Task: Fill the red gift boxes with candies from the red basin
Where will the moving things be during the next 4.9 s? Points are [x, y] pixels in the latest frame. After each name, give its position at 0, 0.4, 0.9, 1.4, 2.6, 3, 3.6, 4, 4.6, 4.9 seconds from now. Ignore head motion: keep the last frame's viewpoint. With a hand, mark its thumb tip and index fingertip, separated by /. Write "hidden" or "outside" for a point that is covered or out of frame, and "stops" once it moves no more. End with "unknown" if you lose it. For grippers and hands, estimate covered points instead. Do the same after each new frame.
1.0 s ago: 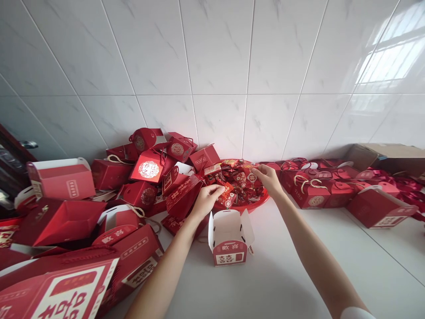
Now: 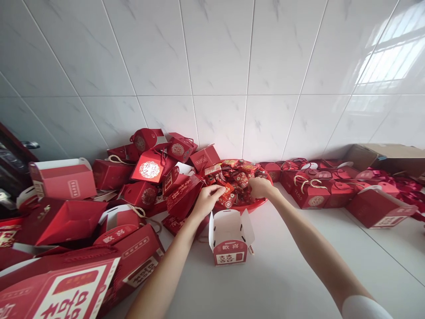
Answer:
red candy packet with white emblem: [227, 196] [228, 196] [228, 195] [227, 196] [227, 195] [235, 200] [249, 210] [232, 224] [230, 239] [230, 239]
left hand: [226, 188]/[227, 193] [227, 189]/[228, 192] [227, 189]/[228, 192] [228, 188]/[228, 192] [225, 189]/[227, 178] [232, 202]/[229, 196] [218, 226]/[221, 222] [217, 250]/[228, 224] [219, 254]/[226, 215] [221, 251]/[230, 212]
right hand: [253, 200]/[249, 193] [251, 204]/[247, 197] [245, 195]/[251, 189] [235, 208]/[244, 200] [233, 194]/[235, 188] [238, 200]/[241, 189] [237, 198]/[235, 198] [224, 217]/[225, 220] [246, 217]/[252, 219] [241, 239]/[242, 234]

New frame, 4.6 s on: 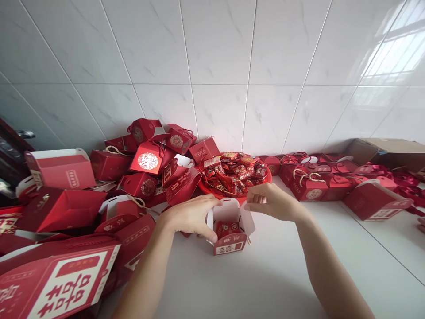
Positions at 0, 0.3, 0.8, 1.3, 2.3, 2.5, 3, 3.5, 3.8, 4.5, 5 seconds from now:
red gift box with white label and rope handles: [229, 230] [228, 231] [228, 232] [228, 233] [228, 234] [228, 235] [229, 234] [230, 237] [234, 236] [244, 239] [259, 228]
left hand: [216, 242]/[224, 206] [218, 239]/[228, 203] [228, 237]/[237, 206] [227, 236]/[238, 208] [230, 243]/[222, 232] [234, 250]/[220, 235] [225, 228]/[229, 207] [225, 231]/[224, 227] [230, 229]/[231, 224] [231, 208]/[233, 195] [250, 209]/[248, 186]
right hand: [244, 208]/[250, 210] [238, 229]/[239, 224] [237, 247]/[238, 236] [236, 247]/[242, 240] [241, 249]/[236, 237] [242, 257]/[234, 239] [247, 238]/[244, 223] [243, 230]/[248, 227] [242, 204]/[248, 210] [234, 221]/[241, 223] [240, 205]/[252, 207]

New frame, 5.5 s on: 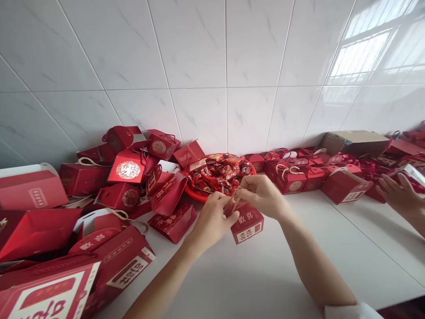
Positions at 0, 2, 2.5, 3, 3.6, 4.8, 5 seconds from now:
red gift box with white label and rope handles: [246, 222] [323, 190] stops
red floral paper gift bag: [168, 194] [168, 194] [168, 194] [168, 194] [172, 195] [216, 229] [215, 229]
right hand: [239, 194]/[245, 199] [316, 181]/[320, 182] [310, 195]/[309, 196] [218, 279]/[226, 288] outside/[222, 311] [220, 203]/[237, 207] [217, 210]/[237, 210]

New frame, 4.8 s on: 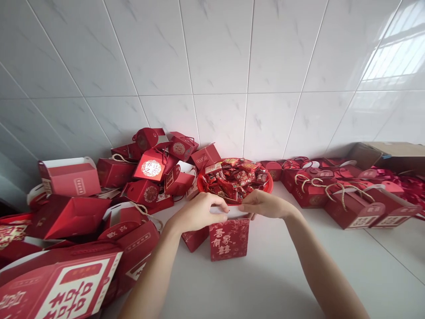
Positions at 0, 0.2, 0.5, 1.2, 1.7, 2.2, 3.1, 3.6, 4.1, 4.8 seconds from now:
red snack packet with yellow characters: hidden hidden hidden hidden [235, 182] [235, 182] [235, 182] [235, 180] [230, 184] [226, 179]
tan wrapped snack bar: hidden hidden hidden [220, 185] [232, 193] stops
left hand: [226, 217]/[228, 216] [226, 225]/[223, 222] [226, 222]/[223, 217] [224, 193]/[227, 194] [226, 198]/[228, 184] [232, 194]/[235, 186] [221, 179]/[217, 170] [222, 182]/[218, 171] [220, 177]/[221, 174] [225, 179]/[222, 173]
right hand: [236, 209]/[253, 215] [233, 217]/[252, 219] [243, 191]/[249, 196] [237, 184]/[238, 185] [241, 176]/[245, 181] [243, 172]/[242, 174] [245, 178]/[242, 169] [236, 183]/[239, 177] [231, 185]/[230, 172] [244, 196]/[243, 194]

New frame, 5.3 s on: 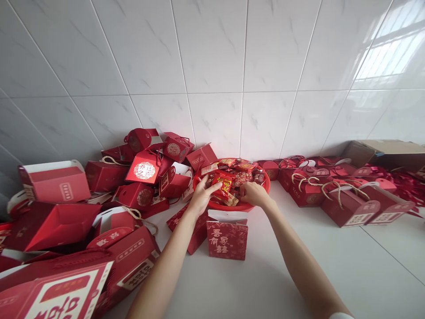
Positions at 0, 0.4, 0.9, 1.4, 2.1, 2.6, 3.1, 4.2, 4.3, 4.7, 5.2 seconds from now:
red snack packet with yellow characters: [222, 184] [220, 182] [217, 180] [217, 181] [217, 182] [221, 185] [220, 187] [190, 249] [197, 237] [208, 211] hidden
dark red candy packet: [211, 181] [209, 179] hidden hidden hidden [209, 180] [207, 178] [195, 223] [196, 215] [206, 193] [212, 193]
left hand: [223, 182]/[219, 173] [219, 180]/[216, 175] [218, 179]/[215, 174] [217, 180]/[215, 174] [218, 181]/[215, 175] [222, 184]/[215, 173] [221, 183]/[215, 167] [196, 246]/[217, 227] [205, 233]/[219, 210] [224, 200]/[226, 178] [224, 195]/[223, 182]
right hand: [244, 198]/[240, 197] [252, 193]/[245, 193] [253, 189]/[243, 184] [250, 189]/[240, 180] [247, 190]/[239, 192] [242, 179]/[240, 170] [239, 186]/[243, 179] [232, 210]/[229, 212] [229, 205]/[227, 209] [228, 197]/[230, 193] [249, 185]/[251, 183]

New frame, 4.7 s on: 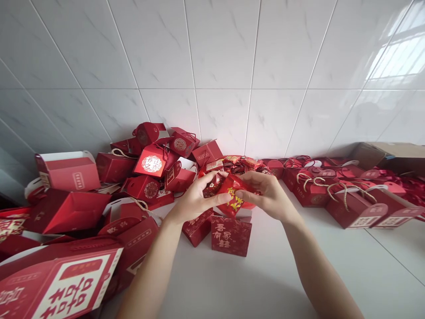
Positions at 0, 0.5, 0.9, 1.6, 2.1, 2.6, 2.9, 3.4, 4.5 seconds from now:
red floral paper gift bag: [232, 235] [232, 235] [232, 235] [235, 226] [234, 229] [234, 227] [235, 228] [235, 230] [236, 225]
red snack packet with yellow characters: [232, 197] [260, 195] [250, 200] [268, 197] [258, 206] [247, 193] [238, 201] [233, 209] hidden
dark red candy packet: [213, 187] [219, 187] [217, 190] [225, 205] [235, 213] hidden hidden hidden hidden
left hand: [231, 194]/[233, 173] [231, 190]/[230, 177] [236, 192]/[224, 191] [236, 206]/[226, 215] [235, 227]/[235, 204] [235, 227]/[233, 202] [234, 228]/[235, 199] [234, 227]/[236, 201] [235, 217]/[235, 203]
right hand: [236, 191]/[237, 188] [258, 181]/[259, 180] [245, 190]/[244, 187] [259, 189]/[259, 187] [248, 197]/[247, 197] [246, 185]/[248, 183] [235, 198]/[231, 200] [234, 205]/[232, 200] [244, 195]/[242, 195]

